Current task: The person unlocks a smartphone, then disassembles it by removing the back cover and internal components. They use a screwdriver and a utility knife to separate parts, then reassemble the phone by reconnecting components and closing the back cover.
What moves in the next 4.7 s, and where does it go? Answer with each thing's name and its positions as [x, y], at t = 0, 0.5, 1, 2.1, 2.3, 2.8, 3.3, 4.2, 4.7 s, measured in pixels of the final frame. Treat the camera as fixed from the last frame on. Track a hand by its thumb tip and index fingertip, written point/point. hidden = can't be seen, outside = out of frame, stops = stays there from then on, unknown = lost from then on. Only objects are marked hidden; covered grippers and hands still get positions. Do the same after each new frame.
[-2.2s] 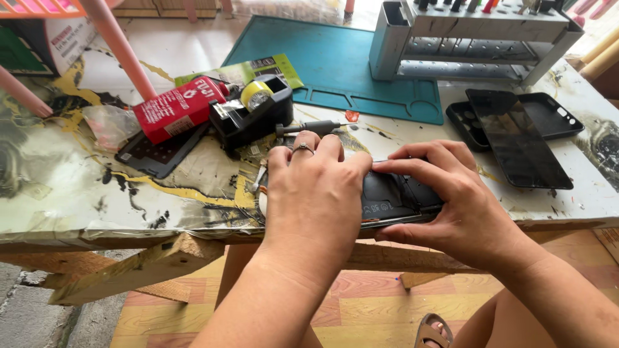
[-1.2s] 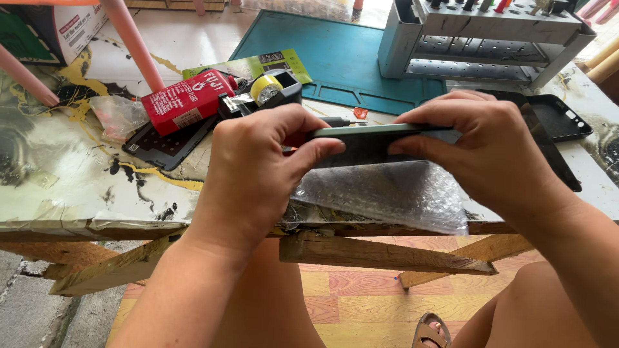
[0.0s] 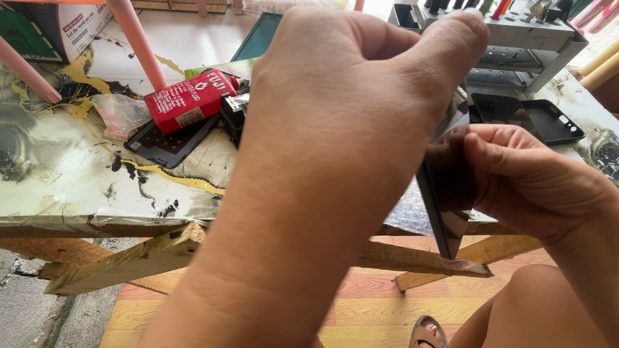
black smartphone with open back: [445, 179] [427, 163] [381, 151] [400, 153] [397, 158] [390, 163] [383, 173] stops
left hand: [462, 29]/[426, 86] [407, 81]/[388, 109] [332, 116]/[344, 127] [374, 150]/[363, 122] [368, 153]/[363, 129] [341, 145]/[343, 143] [318, 155]/[314, 158] [324, 161]/[320, 155] [324, 163]/[316, 140]
right hand: [475, 140]/[438, 150] [448, 154]/[416, 157] [367, 213]/[364, 110] [377, 91]/[362, 101] [367, 97]/[355, 107] [358, 104]/[346, 114] [452, 207]/[435, 133] [413, 209]/[392, 143] [408, 214]/[397, 131]

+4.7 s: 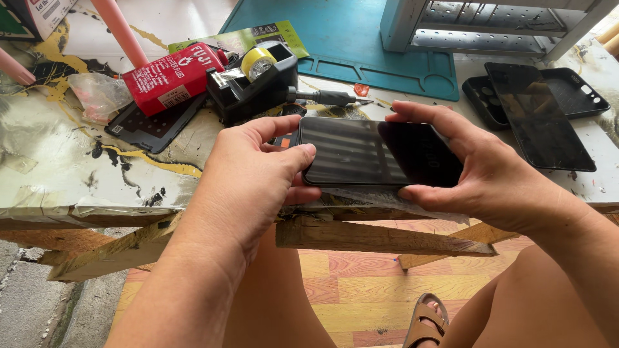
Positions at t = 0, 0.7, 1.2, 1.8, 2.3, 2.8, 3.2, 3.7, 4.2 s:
black smartphone with open back: [380, 153] [384, 154] [384, 153] [385, 156] [356, 128] [383, 126] [422, 119] [400, 164] [394, 164]
left hand: [314, 144]/[306, 119] [354, 159]/[295, 120] [349, 142]/[291, 114] [312, 144]/[310, 129] [281, 122]/[304, 108] [301, 119]/[313, 93] [317, 138]/[318, 119] [299, 185]/[320, 168] [270, 155]/[251, 129]
right hand: [407, 197]/[395, 106] [403, 202]/[405, 100] [402, 202]/[407, 102] [403, 203]/[400, 109] [368, 273]/[385, 196] [513, 116]/[485, 107] [504, 123]/[501, 112] [492, 177]/[476, 166] [405, 214]/[415, 97]

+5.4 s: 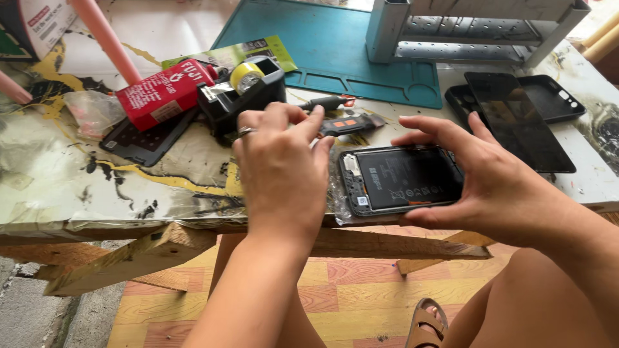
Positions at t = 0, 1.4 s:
black smartphone with open back: [411, 178] [394, 180]
black and orange utility knife: [348, 125] [362, 125]
gray precision screwdriver: [323, 103] [169, 134]
left hand: [333, 139]/[322, 109] [159, 114]/[154, 131]
right hand: [411, 222]/[402, 122] [410, 226]/[422, 125]

